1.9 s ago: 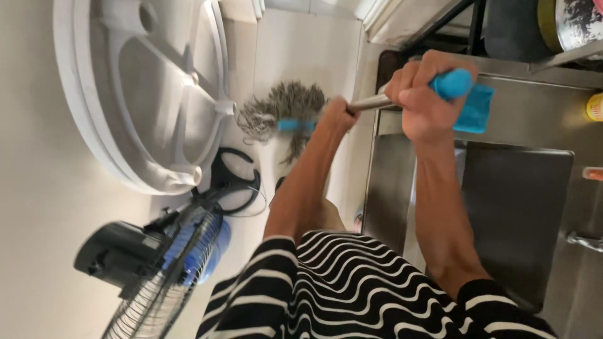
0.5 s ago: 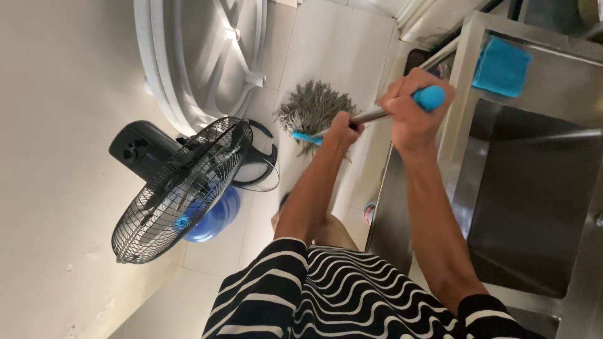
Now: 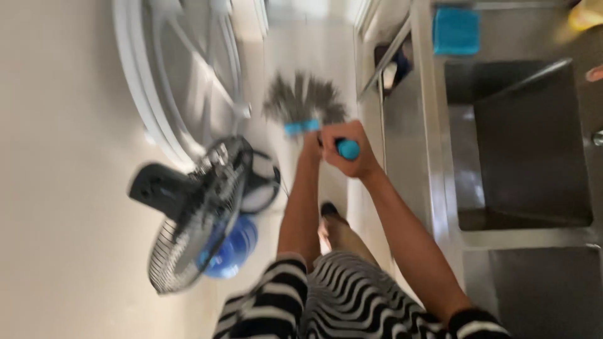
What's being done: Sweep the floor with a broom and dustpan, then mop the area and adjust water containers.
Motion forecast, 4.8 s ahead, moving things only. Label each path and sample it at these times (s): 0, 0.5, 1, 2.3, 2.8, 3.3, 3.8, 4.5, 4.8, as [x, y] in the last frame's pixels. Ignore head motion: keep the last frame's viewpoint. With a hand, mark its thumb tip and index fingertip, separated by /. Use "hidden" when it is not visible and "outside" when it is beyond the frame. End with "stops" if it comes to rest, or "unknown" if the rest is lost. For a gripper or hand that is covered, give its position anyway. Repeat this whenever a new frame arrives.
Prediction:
grey string mop with blue-tipped metal handle: [303, 115] [306, 180] [312, 147] outside outside outside outside outside outside
left hand: [323, 131]/[327, 130] [335, 153]/[338, 152] [351, 151]/[349, 155] [331, 282]/[325, 285] outside outside outside outside outside
right hand: [326, 149]/[341, 149] [330, 147]/[351, 155] [381, 208]/[387, 211] [339, 335]/[361, 336] outside outside outside outside outside

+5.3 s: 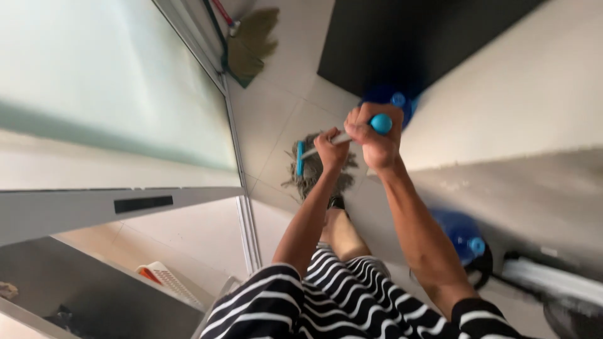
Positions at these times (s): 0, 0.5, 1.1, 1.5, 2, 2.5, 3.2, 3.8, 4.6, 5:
grey string mop with blue-tipped metal handle: [311, 160] [305, 130] [265, 57] outside outside outside outside [276, 54] stops
left hand: [344, 137]/[337, 139] [328, 101]/[325, 105] [312, 48]/[305, 53] outside outside outside outside outside outside outside
right hand: [352, 128]/[367, 137] [329, 60]/[342, 64] [294, 6]/[302, 7] outside outside outside outside outside outside outside

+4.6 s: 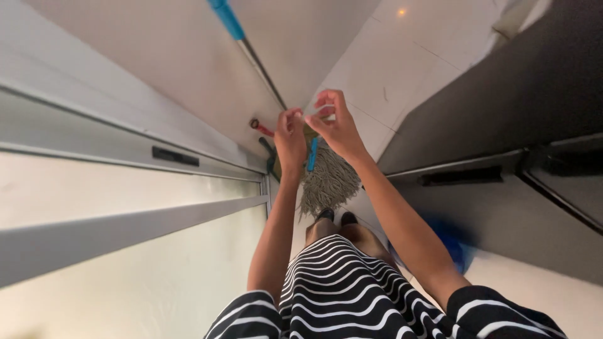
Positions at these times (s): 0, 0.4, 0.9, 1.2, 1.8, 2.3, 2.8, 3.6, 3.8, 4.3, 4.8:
left hand: [297, 115]/[298, 111] [360, 137]/[363, 133] [490, 217]/[491, 214] [550, 288]/[551, 283] outside outside outside outside outside outside outside
right hand: [308, 120]/[322, 97] [386, 163]/[399, 145] [486, 250]/[509, 240] [544, 315]/[572, 314] outside outside outside outside outside outside outside

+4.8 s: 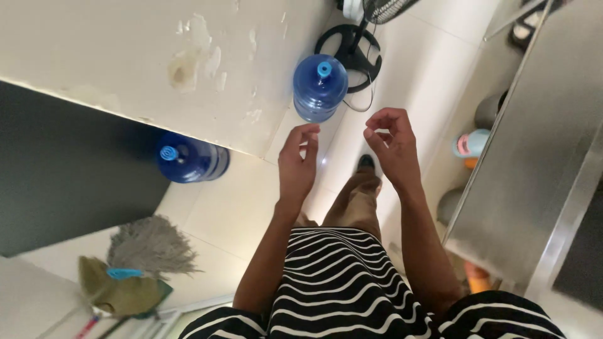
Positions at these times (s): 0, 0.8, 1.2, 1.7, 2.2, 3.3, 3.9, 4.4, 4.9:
large blue water jug: [191, 158] [191, 158] [191, 158] [191, 158] [191, 158] [184, 154] [187, 155] [202, 177] [206, 181]
left hand: [314, 135]/[316, 128] [214, 207]/[212, 197] [128, 272]/[128, 260] [129, 256]/[127, 249] [133, 218]/[132, 211] [175, 149]/[159, 147] [179, 148]/[165, 150] [193, 169]/[185, 181] [194, 175]/[184, 180]
right hand: [366, 134]/[378, 118] [250, 191]/[247, 172] [189, 226]/[182, 207] [164, 212]/[155, 196] [158, 204]/[155, 192] [179, 153]/[173, 143] [177, 153]/[170, 148] [197, 183]/[187, 180] [202, 191]/[194, 180]

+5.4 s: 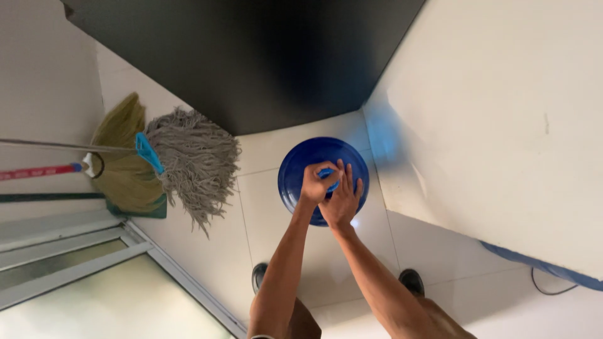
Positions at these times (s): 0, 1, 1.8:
large blue water jug: [323, 181] [329, 226] [329, 227]
left hand: [340, 172]/[338, 172] [343, 223]/[342, 221] [344, 222]/[342, 222]
right hand: [318, 185]/[336, 164] [323, 253]/[338, 220] [326, 233]/[335, 211]

